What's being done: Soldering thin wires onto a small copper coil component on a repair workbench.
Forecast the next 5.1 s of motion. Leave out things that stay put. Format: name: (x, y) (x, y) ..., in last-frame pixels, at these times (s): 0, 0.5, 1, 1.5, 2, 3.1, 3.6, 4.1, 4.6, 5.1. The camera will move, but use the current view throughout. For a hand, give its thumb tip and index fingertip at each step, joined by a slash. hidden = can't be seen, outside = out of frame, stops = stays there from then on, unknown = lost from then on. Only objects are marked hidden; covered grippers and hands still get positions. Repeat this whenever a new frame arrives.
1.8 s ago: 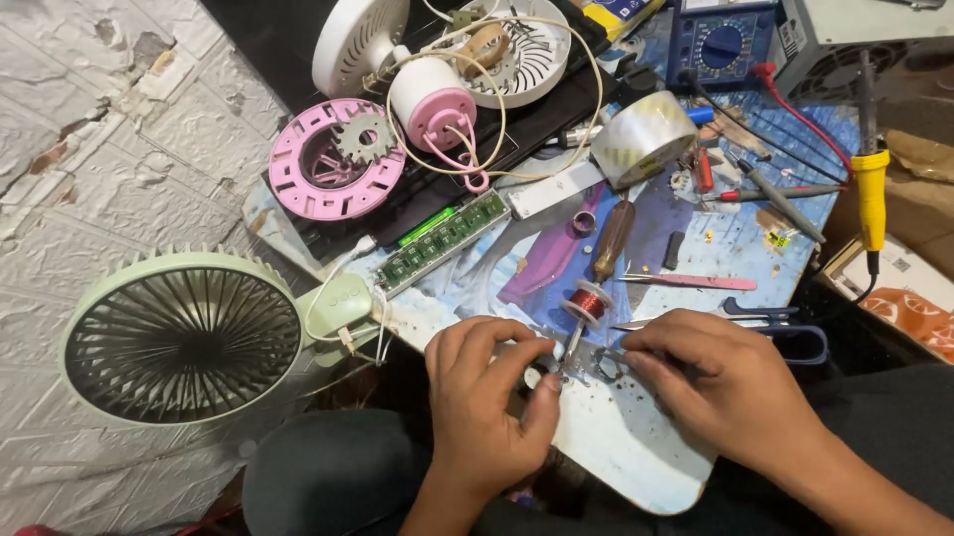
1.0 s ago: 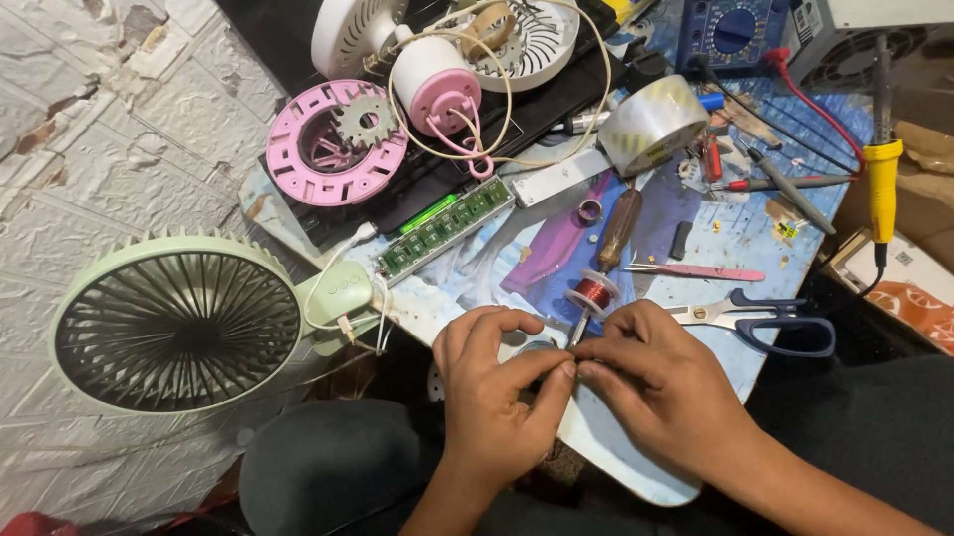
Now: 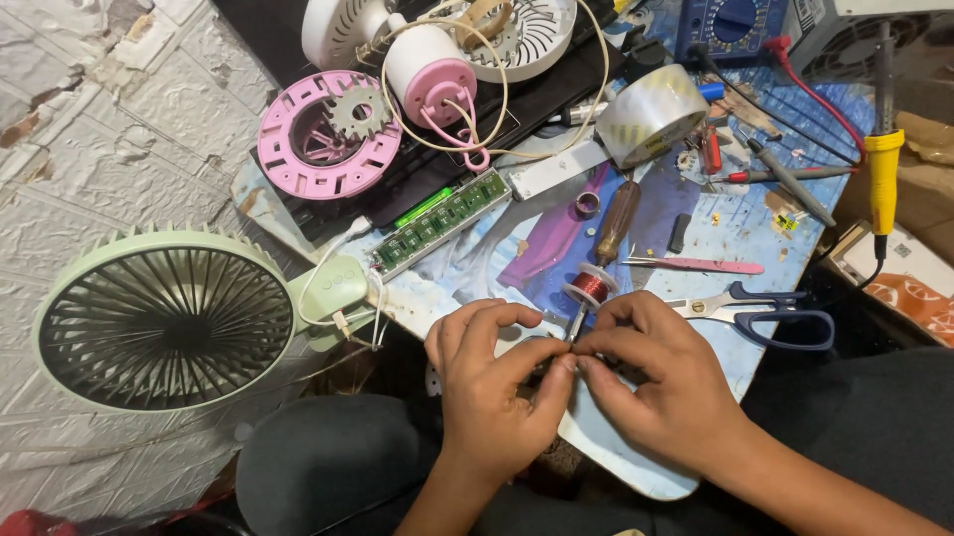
small metal scissors: hidden hidden hidden hidden hidden hidden (648, 360) (655, 369) (668, 362) (629, 443)
left hand: (565, 356)/(567, 351) (565, 350)/(572, 349) (558, 346)/(566, 350) (557, 347)/(565, 351) (557, 347)/(565, 351) (556, 349)/(567, 348) (556, 356)/(557, 322) (532, 345)/(533, 313) (589, 396)/(584, 354) (603, 422)/(603, 419)
right hand: (586, 358)/(576, 350) (585, 362)/(573, 355) (590, 364)/(582, 358) (592, 367)/(582, 362) (594, 365)/(583, 364) (590, 361)/(582, 352) (669, 367)/(661, 344) (665, 405)/(665, 361) (681, 378)/(679, 350) (641, 425)/(604, 432)

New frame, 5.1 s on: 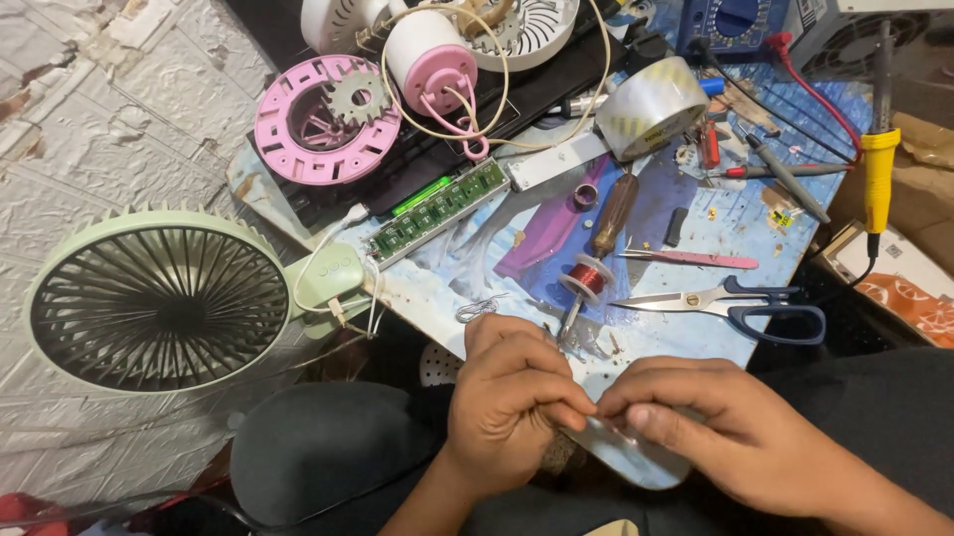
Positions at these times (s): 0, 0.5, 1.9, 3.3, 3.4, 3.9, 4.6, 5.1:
small metal scissors: (620, 432) (621, 373) (612, 367) (621, 353) (622, 351) (619, 331) hidden hidden
left hand: (595, 409)/(594, 407) (570, 363)/(561, 325) (562, 347)/(574, 357) (561, 345)/(572, 352) (561, 342)/(571, 350) (558, 344)/(571, 344) stops
right hand: (632, 414)/(596, 421) (638, 425)/(617, 381) (632, 394)/(610, 378) (640, 380)/(620, 352) (643, 381)/(630, 339) (676, 371)/(638, 326) (577, 361)/(571, 345) (585, 350)/(577, 341)

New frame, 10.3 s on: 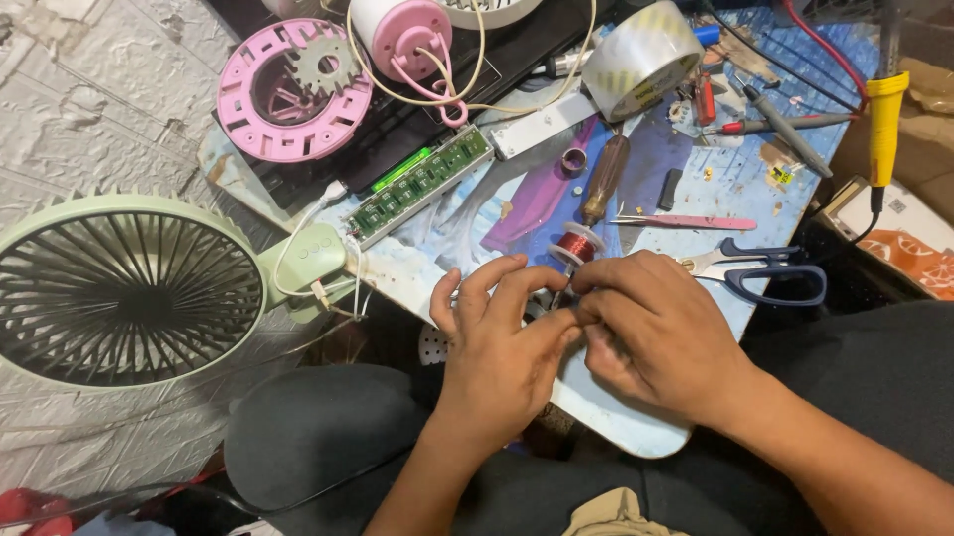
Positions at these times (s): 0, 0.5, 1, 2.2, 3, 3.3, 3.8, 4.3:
pink-handled tweezers: (687, 222) (687, 222) (687, 222) (687, 222) (677, 219) (678, 267) (608, 303) (606, 304)
left hand: (568, 325)/(573, 331) (579, 343)/(574, 322) (574, 326)/(573, 326) (568, 330)/(575, 335) (564, 329)/(570, 330) (559, 324)/(568, 327) stops
right hand: (588, 325)/(589, 318) (590, 318)/(595, 314) (592, 322)/(597, 312) (602, 320)/(600, 302) (676, 227)/(676, 216) (644, 277)/(647, 257) (617, 310)/(605, 291) (618, 307)/(601, 291)

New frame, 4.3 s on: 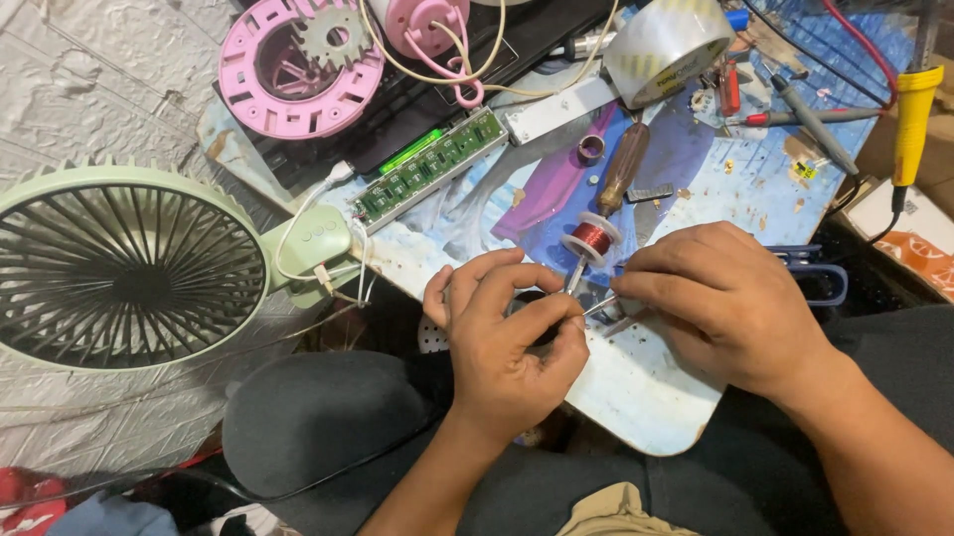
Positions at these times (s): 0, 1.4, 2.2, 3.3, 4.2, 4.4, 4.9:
pink-handled tweezers: (623, 296) (614, 306) (616, 314) (643, 297) (641, 316) (639, 315) (643, 303)
right hand: (634, 300)/(618, 283) (631, 318)/(618, 294) (658, 321)/(623, 301) (657, 306)/(629, 270) (608, 326)/(616, 281) (608, 327)/(613, 285) (618, 316)/(618, 280)

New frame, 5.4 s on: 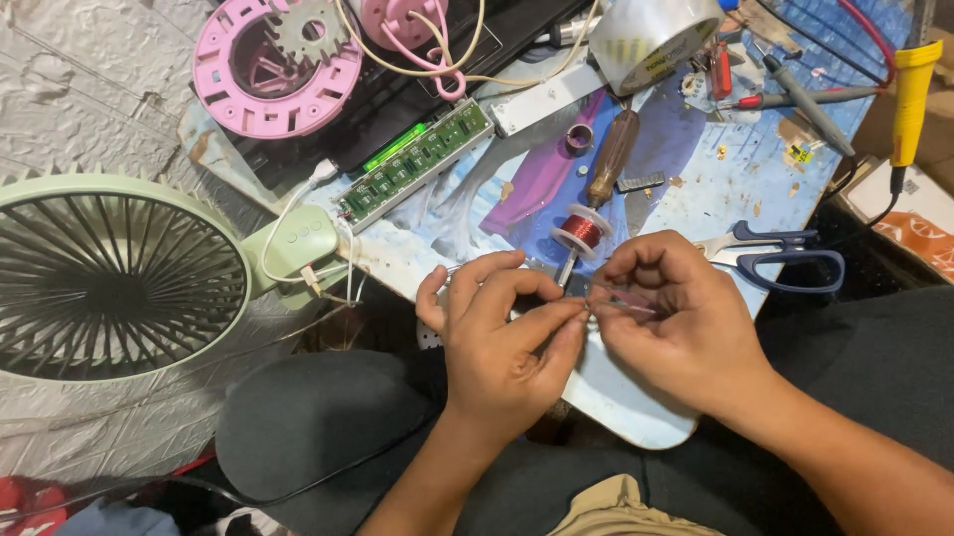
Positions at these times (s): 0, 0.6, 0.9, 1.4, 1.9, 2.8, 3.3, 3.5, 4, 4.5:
pink-handled tweezers: (635, 302) (626, 294) (615, 285) (613, 284) (611, 280) (609, 274) stops
tiny component with thin wires: (587, 307) (575, 298) (575, 298) (573, 297) (568, 297) (569, 297) stops
left hand: (578, 308)/(584, 314) (565, 301)/(573, 296) (563, 296)/(574, 285) (562, 297)/(569, 286) (554, 293)/(564, 287) (555, 298)/(564, 299) (558, 301)/(566, 302) (557, 302)/(566, 302) (555, 302)/(566, 301) (568, 300)/(567, 305)
right hand: (608, 312)/(612, 277) (590, 306)/(602, 265) (582, 306)/(598, 242) (582, 306)/(598, 241) (581, 301)/(592, 236) stops

